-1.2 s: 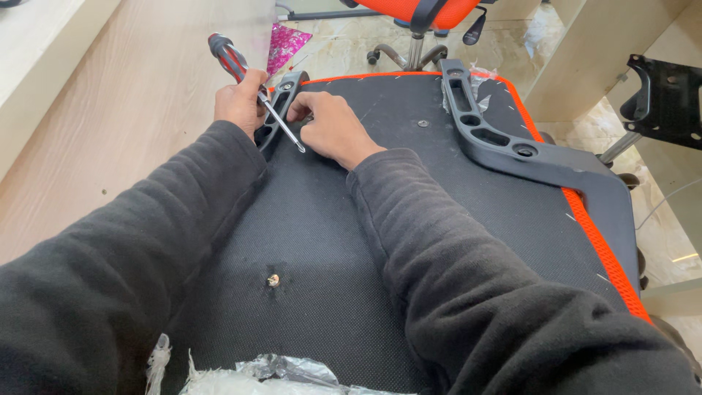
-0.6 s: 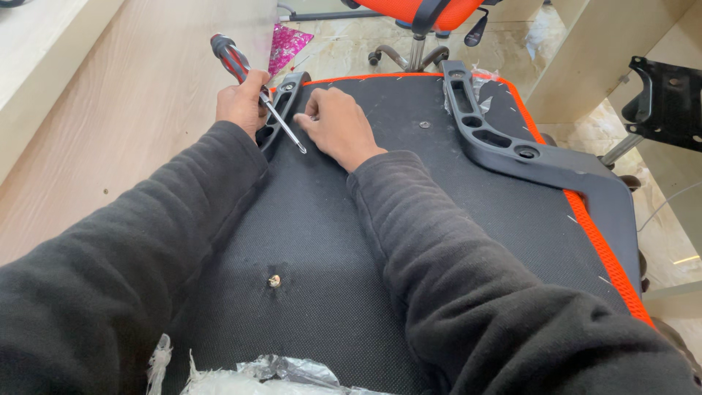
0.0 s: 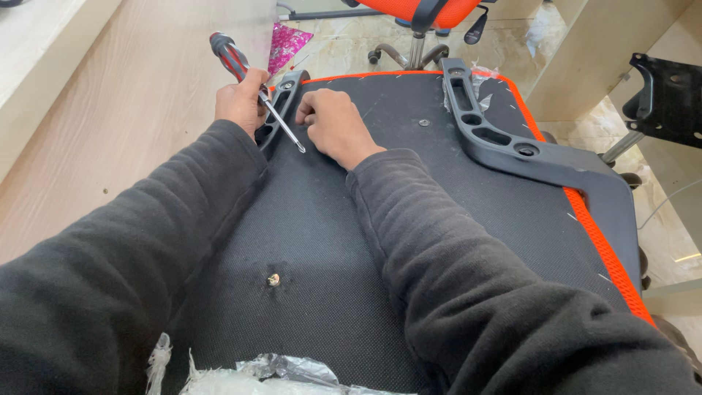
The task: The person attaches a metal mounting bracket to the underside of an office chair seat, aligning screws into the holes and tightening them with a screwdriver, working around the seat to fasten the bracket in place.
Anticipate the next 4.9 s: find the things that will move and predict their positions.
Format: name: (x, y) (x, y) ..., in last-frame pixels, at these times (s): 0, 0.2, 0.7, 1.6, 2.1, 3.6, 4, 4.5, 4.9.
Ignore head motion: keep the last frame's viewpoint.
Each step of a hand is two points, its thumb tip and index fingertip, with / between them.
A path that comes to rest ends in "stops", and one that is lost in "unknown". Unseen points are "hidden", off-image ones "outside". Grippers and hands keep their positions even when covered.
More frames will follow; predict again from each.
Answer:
red and black screwdriver: (251, 84) (251, 85) (250, 84) (251, 85) (250, 85) (261, 87) (305, 98) (304, 97) (294, 96)
left hand: (262, 74)/(264, 91) (263, 75)/(264, 90) (261, 73)/(264, 90) (262, 74)/(264, 91) (262, 73)/(263, 91) (273, 78)/(271, 102) (318, 88)/(305, 115) (317, 90)/(309, 112) (307, 84)/(303, 107)
right hand: (311, 121)/(303, 118) (303, 120)/(302, 114) (303, 118)/(300, 106) (314, 119)/(300, 114) (310, 115)/(301, 110) (306, 120)/(304, 110) (318, 115)/(314, 102) stops

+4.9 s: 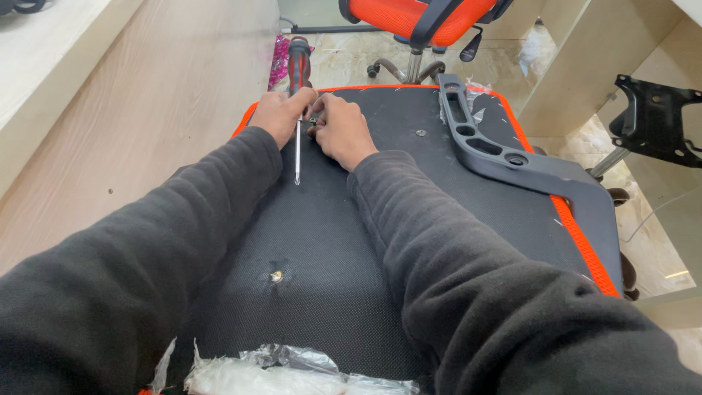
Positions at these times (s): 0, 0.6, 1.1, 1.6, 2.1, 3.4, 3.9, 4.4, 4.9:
red and black screwdriver: (298, 103) (302, 107) (289, 100) (293, 126) (306, 161) (305, 137) (320, 142) (315, 144) (332, 130)
small metal screw: (313, 121) (312, 121) (324, 105) (328, 137) (334, 190) (447, 245) (346, 148) hidden hidden
left hand: (311, 92)/(307, 114) (316, 99)/(311, 121) (299, 87)/(301, 108) (306, 114)/(303, 140) (319, 143)/(315, 166) (324, 126)/(317, 149) (333, 116)/(330, 143) (320, 125)/(328, 145) (311, 90)/(322, 142)
right hand: (318, 130)/(319, 110) (323, 128)/(315, 115) (322, 113)/(321, 101) (325, 139)/(323, 136) (325, 193)/(320, 191) (444, 253)/(433, 247) (344, 156)/(357, 144) (340, 164)/(324, 162) (334, 161)/(327, 161)

